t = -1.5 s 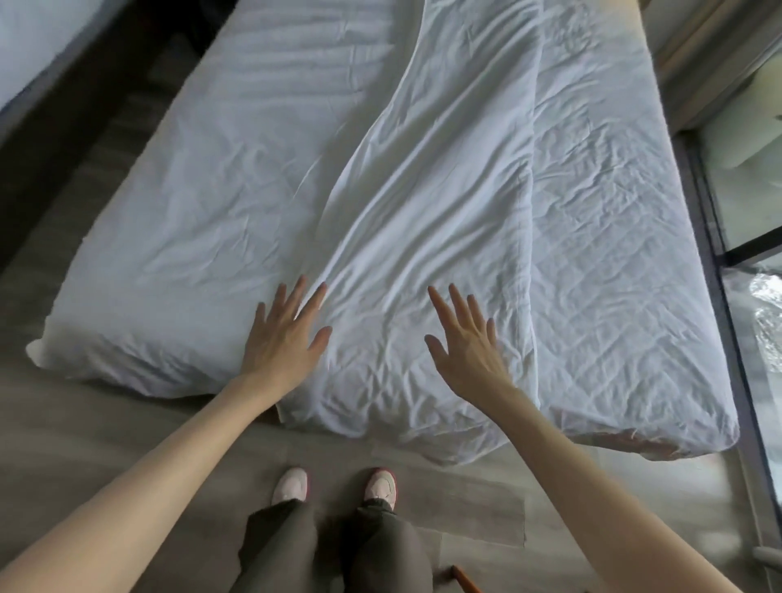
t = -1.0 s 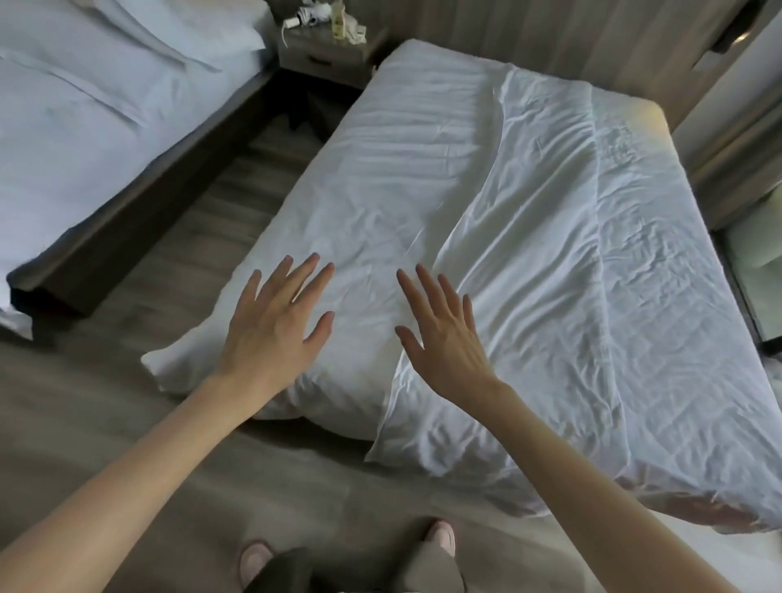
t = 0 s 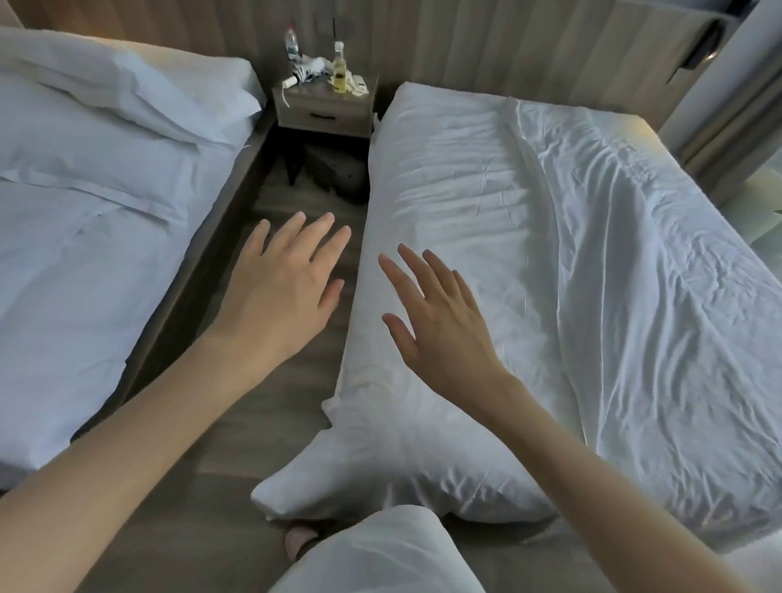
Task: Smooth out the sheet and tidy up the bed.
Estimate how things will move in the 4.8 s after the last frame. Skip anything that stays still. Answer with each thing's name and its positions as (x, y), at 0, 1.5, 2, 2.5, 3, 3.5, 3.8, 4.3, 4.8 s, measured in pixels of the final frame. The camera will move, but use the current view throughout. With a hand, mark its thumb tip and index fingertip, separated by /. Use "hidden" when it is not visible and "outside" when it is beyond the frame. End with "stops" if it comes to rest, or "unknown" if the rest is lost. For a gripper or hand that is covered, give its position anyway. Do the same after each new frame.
white duvet sheet: (532, 281) (532, 281) (532, 281) (532, 281) (532, 281) (532, 281) (551, 159) (546, 143) (534, 132)
left hand: (337, 282)/(339, 227) (364, 35)/(382, 16) (415, 31)/(432, 19) (454, 35)/(471, 28) (492, 81)/(510, 78) (512, 123)/(536, 113) (509, 131)/(532, 135) (520, 106)/(528, 113) (513, 93)/(518, 105)
right hand: (389, 313)/(389, 258) (385, 67)/(403, 48) (429, 47)/(447, 34) (468, 59)/(486, 53) (513, 112)/(530, 108) (522, 154)/(544, 144) (530, 169)/(546, 159) (523, 152)/(526, 151) (516, 143)/(522, 139)

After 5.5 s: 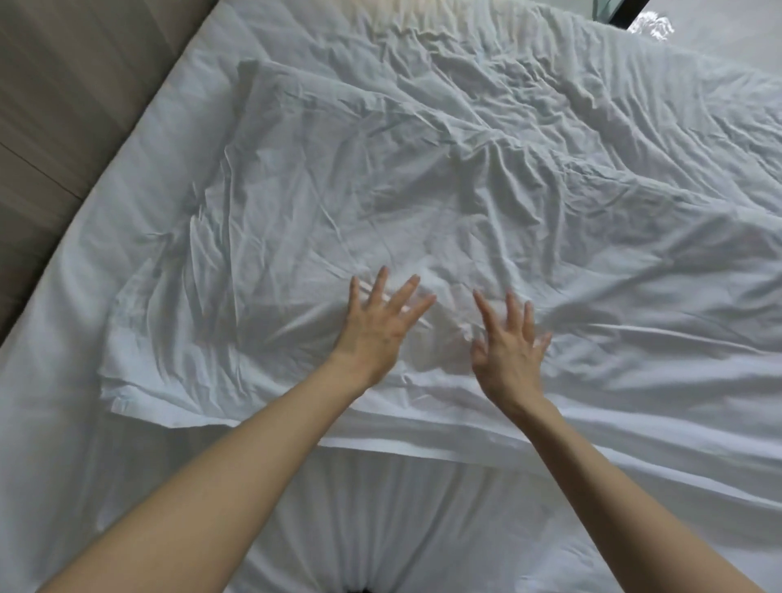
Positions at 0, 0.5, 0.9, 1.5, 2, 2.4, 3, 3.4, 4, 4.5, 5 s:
white duvet sheet: (501, 342) (494, 329) (510, 288) (496, 288) (496, 312) (490, 320) (593, 562) (593, 562) (593, 562) (374, 486) (371, 485)
left hand: (392, 320)/(433, 284) (310, 255)/(276, 224) (509, 243)/(524, 211) (370, 147)/(365, 114) (447, 236)/(450, 210) (260, 251)/(239, 220) outside outside outside outside outside
right hand: (475, 334)/(478, 287) (472, 324)/(488, 289) (504, 270)/(533, 248) (501, 273)/(530, 249) (500, 274)/(527, 251) (349, 318)/(363, 280) outside/(262, 588) outside outside outside outside

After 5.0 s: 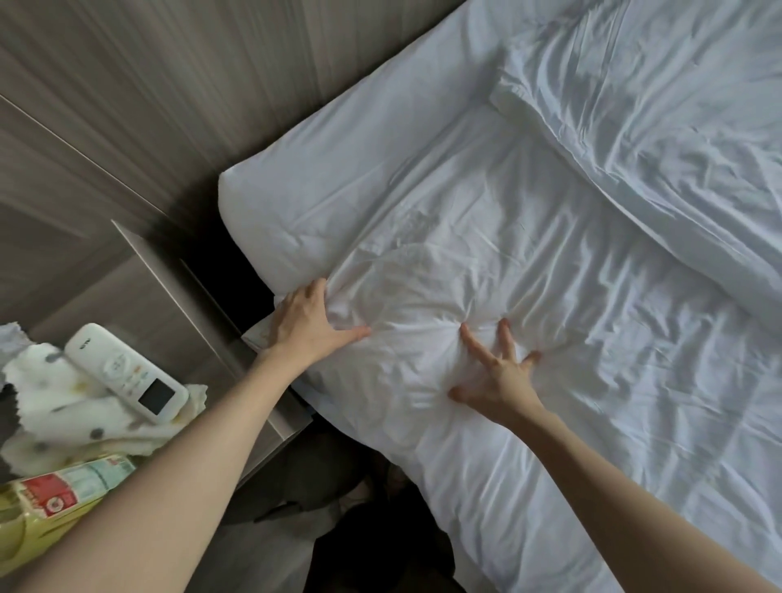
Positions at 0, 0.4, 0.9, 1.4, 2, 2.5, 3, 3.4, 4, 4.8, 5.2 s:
white duvet sheet: (611, 281) (681, 301) outside outside outside outside outside hidden outside outside outside
left hand: (371, 326)/(324, 296) (403, 334)/(363, 332) (638, 457)/(593, 374) (671, 498)/(599, 371) (699, 569)/(568, 481) outside/(228, 493) unknown
right hand: (451, 392)/(462, 325) (462, 411)/(474, 347) (610, 450)/(602, 474) outside outside outside unknown

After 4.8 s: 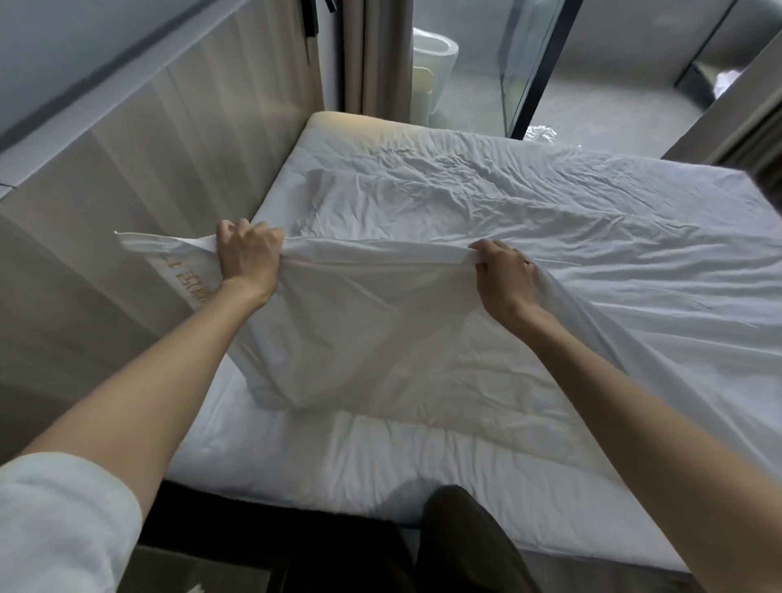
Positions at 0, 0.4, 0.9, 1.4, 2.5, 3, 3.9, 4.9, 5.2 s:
white duvet sheet: (550, 306) (528, 267) (485, 254) (454, 273) (415, 284) (406, 282) (386, 283) (432, 276) (440, 276)
left hand: (254, 239)/(265, 246) (294, 198)/(302, 207) (337, 267)/(329, 242) (304, 359)/(270, 373) (277, 398)/(264, 407) (226, 388)/(226, 384) (207, 369)/(207, 373) (318, 282)/(305, 263) (321, 278)/(325, 256)
right hand: (490, 261)/(472, 245) (479, 226)/(471, 217) (430, 260)/(423, 247) (386, 322)/(378, 312) (338, 413)/(332, 385) (344, 376)/(346, 374) (350, 395)/(329, 372) (408, 314)/(409, 286) (402, 314)/(412, 278)

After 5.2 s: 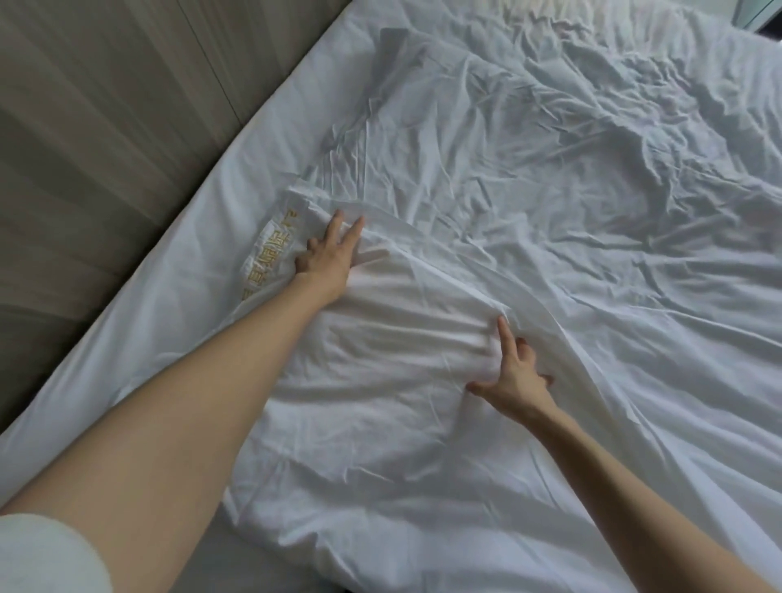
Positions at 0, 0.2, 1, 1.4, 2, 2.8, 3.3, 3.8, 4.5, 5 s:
white duvet sheet: (562, 318) (573, 314) (575, 317) (575, 345) (635, 347) (635, 347) (635, 347) (635, 347) outside outside
left hand: (339, 260)/(358, 217) (336, 251)/(346, 232) (432, 362)/(438, 327) (347, 279)/(335, 242) outside/(439, 510) outside outside outside outside outside
right hand: (464, 378)/(506, 313) (468, 374)/(504, 311) (492, 381)/(508, 328) (496, 397)/(499, 335) outside outside outside outside outside outside

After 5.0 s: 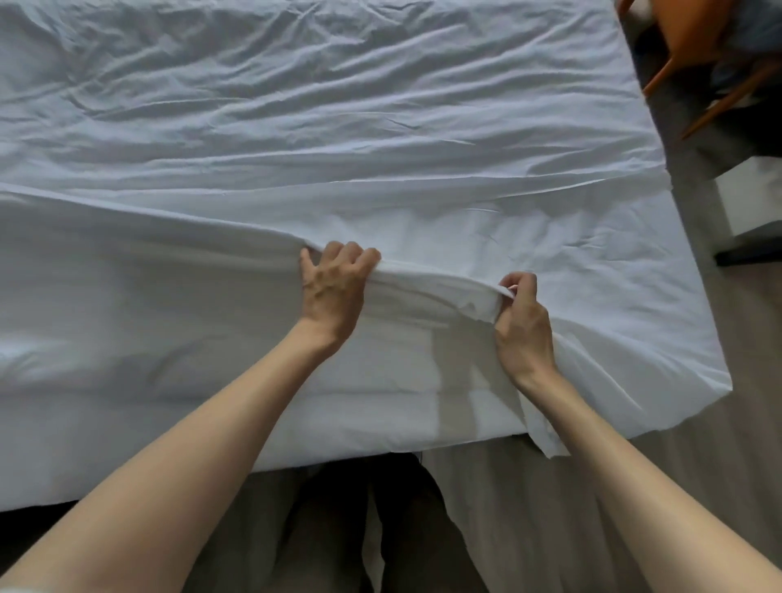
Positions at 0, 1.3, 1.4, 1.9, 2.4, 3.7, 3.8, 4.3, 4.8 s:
white duvet sheet: (342, 196) (351, 151) (361, 149) (388, 142) (348, 192) (348, 192) (348, 192) (551, 287) (634, 293)
left hand: (343, 280)/(364, 269) (350, 139)/(378, 118) (345, 122)/(369, 107) (399, 155)/(403, 116) (458, 272)/(478, 220) (611, 428)/(545, 389) (613, 426)/(545, 389) (663, 412)/(619, 380) outside/(737, 374)
right hand: (512, 301)/(503, 289) (628, 207)/(602, 196) (609, 133)/(582, 136) (521, 184)/(508, 161) (574, 342)/(582, 302) (675, 478)/(677, 426) (667, 457)/(670, 406) (690, 453)/(694, 390) (751, 426)/(733, 421)

